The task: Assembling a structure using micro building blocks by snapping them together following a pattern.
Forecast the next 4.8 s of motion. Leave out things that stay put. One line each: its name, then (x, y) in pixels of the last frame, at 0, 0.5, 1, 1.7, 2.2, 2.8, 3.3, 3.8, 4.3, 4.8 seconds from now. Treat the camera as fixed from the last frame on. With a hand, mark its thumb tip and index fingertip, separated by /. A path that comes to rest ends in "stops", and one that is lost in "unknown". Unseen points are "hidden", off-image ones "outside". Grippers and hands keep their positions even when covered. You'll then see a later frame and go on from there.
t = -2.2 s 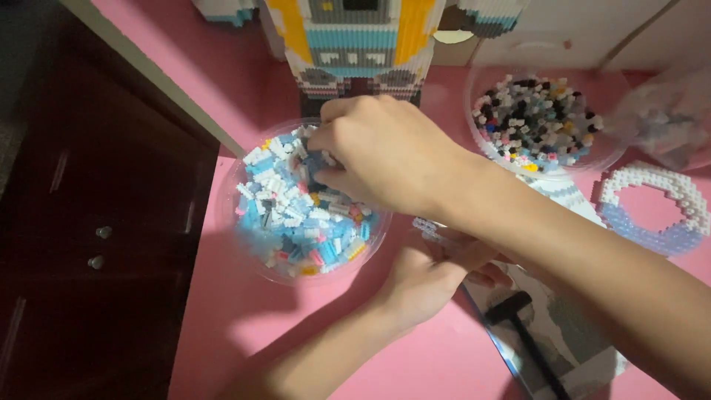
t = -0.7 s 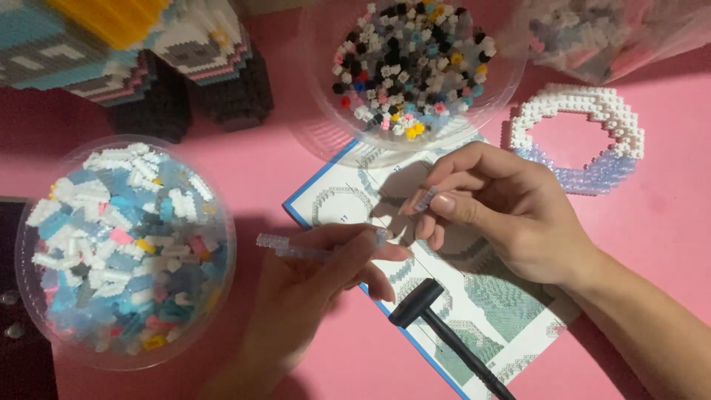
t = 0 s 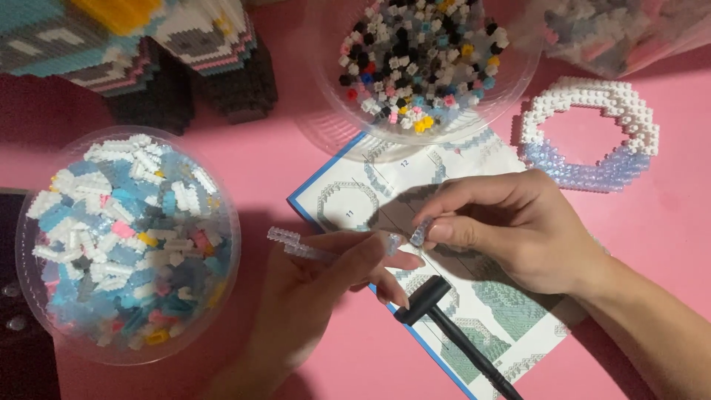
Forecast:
small translucent blue block: (420, 233) (412, 241) (412, 244) (414, 247) (412, 245) (405, 247) (431, 254) (445, 226) (421, 237) (404, 239)
left hand: (379, 238)/(411, 256) (382, 247)/(403, 255) (382, 249)/(406, 257) (384, 250)/(403, 259) (384, 249)/(400, 269) (387, 248)/(405, 259) (377, 238)/(396, 261) (376, 236)/(396, 243) (375, 236)/(400, 248) (377, 242)/(402, 254)
right hand: (433, 234)/(417, 223) (424, 241)/(411, 236) (423, 242)/(411, 237) (426, 244)/(410, 240) (421, 243)/(410, 245) (415, 241)/(410, 251) (439, 264)/(438, 247) (440, 243)/(439, 228) (429, 240)/(407, 219) (413, 243)/(389, 228)

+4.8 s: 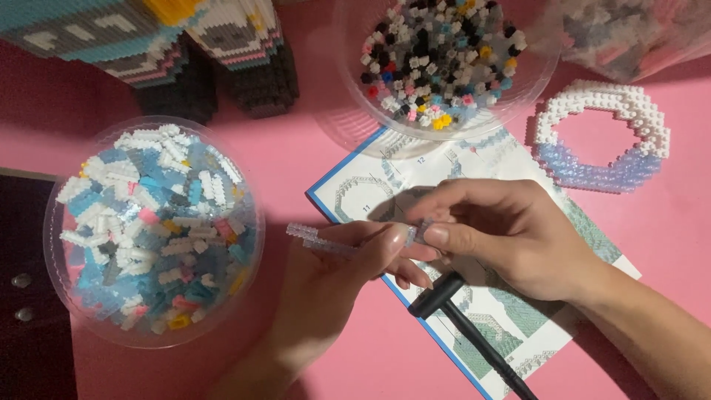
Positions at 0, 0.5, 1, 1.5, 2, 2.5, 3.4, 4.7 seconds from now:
translucent blue block strip: (350, 251) (351, 250) (351, 252) (350, 251) (351, 252) (351, 256) (338, 259) (332, 243)
small translucent blue block: (422, 231) (427, 232) (424, 233) (419, 231) (416, 230) (417, 227) hidden (396, 214)
left hand: (397, 233)/(419, 246) (395, 231)/(411, 250) (400, 233)/(414, 257) (399, 232)/(416, 252) (400, 231)/(419, 251) (401, 232)/(419, 247) (396, 254)/(412, 250) (385, 226)/(406, 228)
right hand: (431, 234)/(407, 221) (439, 236)/(423, 225) (437, 236)/(421, 223) (431, 231)/(421, 229) (424, 230)/(423, 237) (419, 230)/(423, 239) (389, 226)/(400, 218) (484, 215)/(477, 200)

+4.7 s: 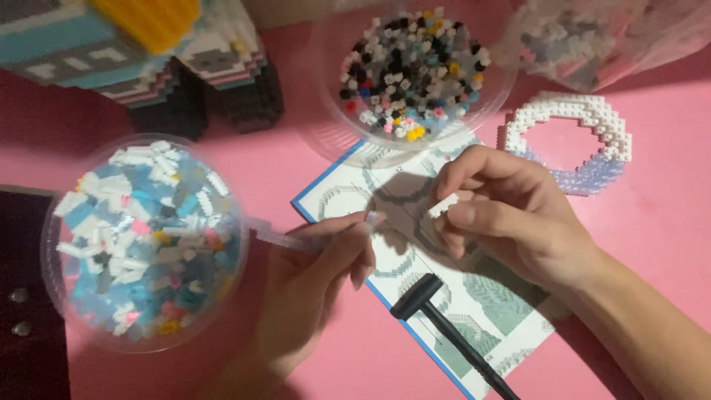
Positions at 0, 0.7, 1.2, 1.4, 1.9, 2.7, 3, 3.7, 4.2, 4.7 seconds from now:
translucent blue block strip: (313, 246) (323, 249) (327, 248) (328, 249) (327, 249) (328, 250) (329, 252) (328, 254) stops
small translucent blue block: (373, 218) (386, 226) (386, 225) (387, 229) (389, 231) (389, 231) (391, 235) stops
small white block: (443, 206) (408, 229) (392, 239) (396, 237) (403, 228) stops
left hand: (362, 229)/(383, 231) (371, 230)/(391, 252) (370, 237)/(382, 231) (371, 237)/(384, 237) (374, 237)/(389, 241) (373, 237)/(393, 241) (374, 239)/(396, 252) (375, 240)/(394, 250) (374, 244)/(393, 254) (375, 243)/(397, 257)
right hand: (449, 216)/(443, 203) (416, 235)/(412, 228) (390, 250)/(397, 247) (395, 245)/(408, 248) (409, 232)/(409, 236) (414, 239)/(405, 235) (412, 243)/(405, 241) (409, 241)/(406, 241) (404, 240)/(411, 243) (405, 244)/(403, 241)

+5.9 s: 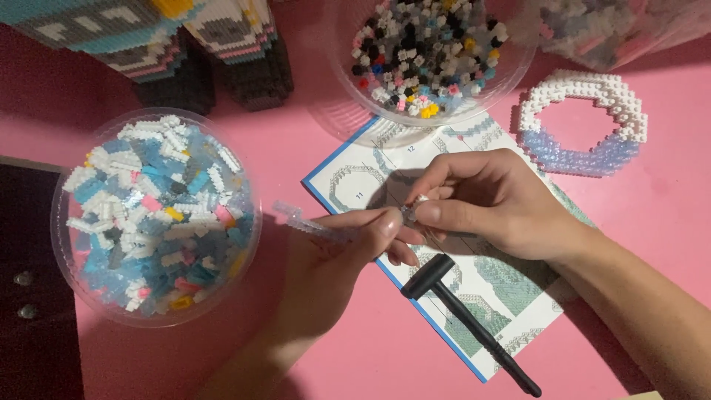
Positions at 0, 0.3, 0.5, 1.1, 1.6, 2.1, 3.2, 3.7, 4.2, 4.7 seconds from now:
translucent blue block strip: (341, 234) (340, 239) (342, 241) (401, 210) (415, 212) (442, 210) (437, 200) stops
small white block: (419, 202) (421, 206) (424, 207) (480, 177) (489, 167) (506, 135) (498, 133) stops
left hand: (389, 219)/(410, 228) (390, 224)/(416, 232) (392, 227)/(415, 229) (370, 218)/(400, 235) (385, 223)/(410, 230) (364, 201)/(388, 201) (367, 200)/(379, 194) (373, 203)/(383, 197) (361, 195)/(381, 196) (373, 207)/(380, 196)
right hand: (421, 214)/(411, 210) (408, 222)/(415, 224) (411, 219)/(417, 229) (460, 199)/(462, 201) (462, 178)/(479, 208) (488, 140)/(502, 176) (479, 134)/(499, 173) (481, 132)/(501, 169) (481, 133)/(503, 170) (478, 131)/(495, 168)

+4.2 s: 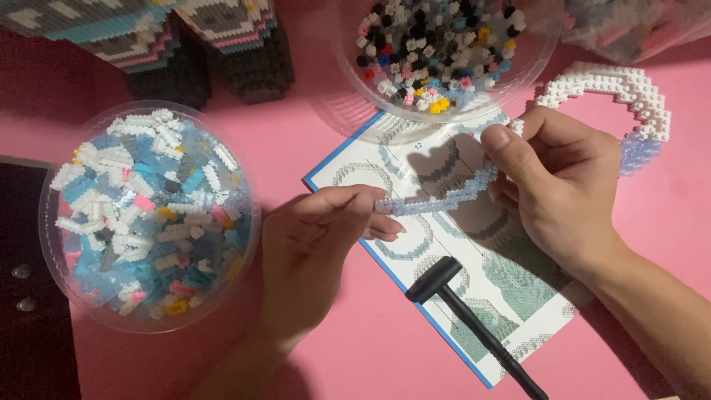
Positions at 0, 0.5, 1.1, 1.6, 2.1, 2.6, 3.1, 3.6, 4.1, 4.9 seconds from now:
translucent blue block strip: (448, 201) (446, 202) (448, 202) (448, 203) (448, 204) (435, 197) stops
small white block: (514, 129) (512, 127) (512, 126) (512, 127) (511, 130) (497, 129) (493, 135) (487, 129) (482, 132) (484, 134)
left hand: (365, 197)/(386, 196) (378, 209)/(385, 197) (382, 214)/(386, 196) (383, 219)/(386, 197) (375, 211)/(388, 194) (371, 202)/(381, 190) (381, 204)/(385, 195) (374, 203)/(378, 190) (365, 196)/(380, 188) (367, 200)/(375, 188)
right hand: (494, 130)/(516, 170) (491, 129)/(508, 168) (490, 127)/(511, 167) (490, 126)/(508, 166) (493, 132)/(506, 169) (459, 174)/(473, 187) (455, 180)/(469, 193) (556, 113)/(538, 169) (482, 178)/(464, 210) (449, 204)/(457, 203)

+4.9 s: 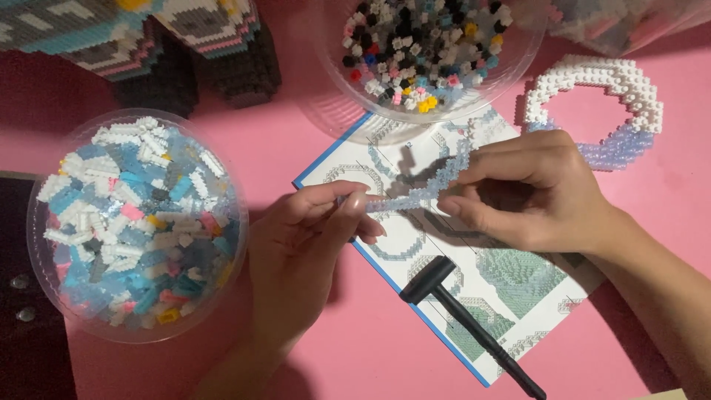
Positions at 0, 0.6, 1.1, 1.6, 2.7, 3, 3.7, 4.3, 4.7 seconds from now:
left hand: (356, 202)/(365, 189) (341, 199)/(369, 185) (359, 211)/(369, 186) stops
right hand: (440, 203)/(448, 202) (444, 195)/(453, 201) (442, 199)/(450, 205) (443, 198)/(450, 209) (442, 197)/(451, 207) (441, 184)/(466, 215) (440, 181)/(462, 207) (442, 180)/(466, 209) (447, 182)/(464, 209)

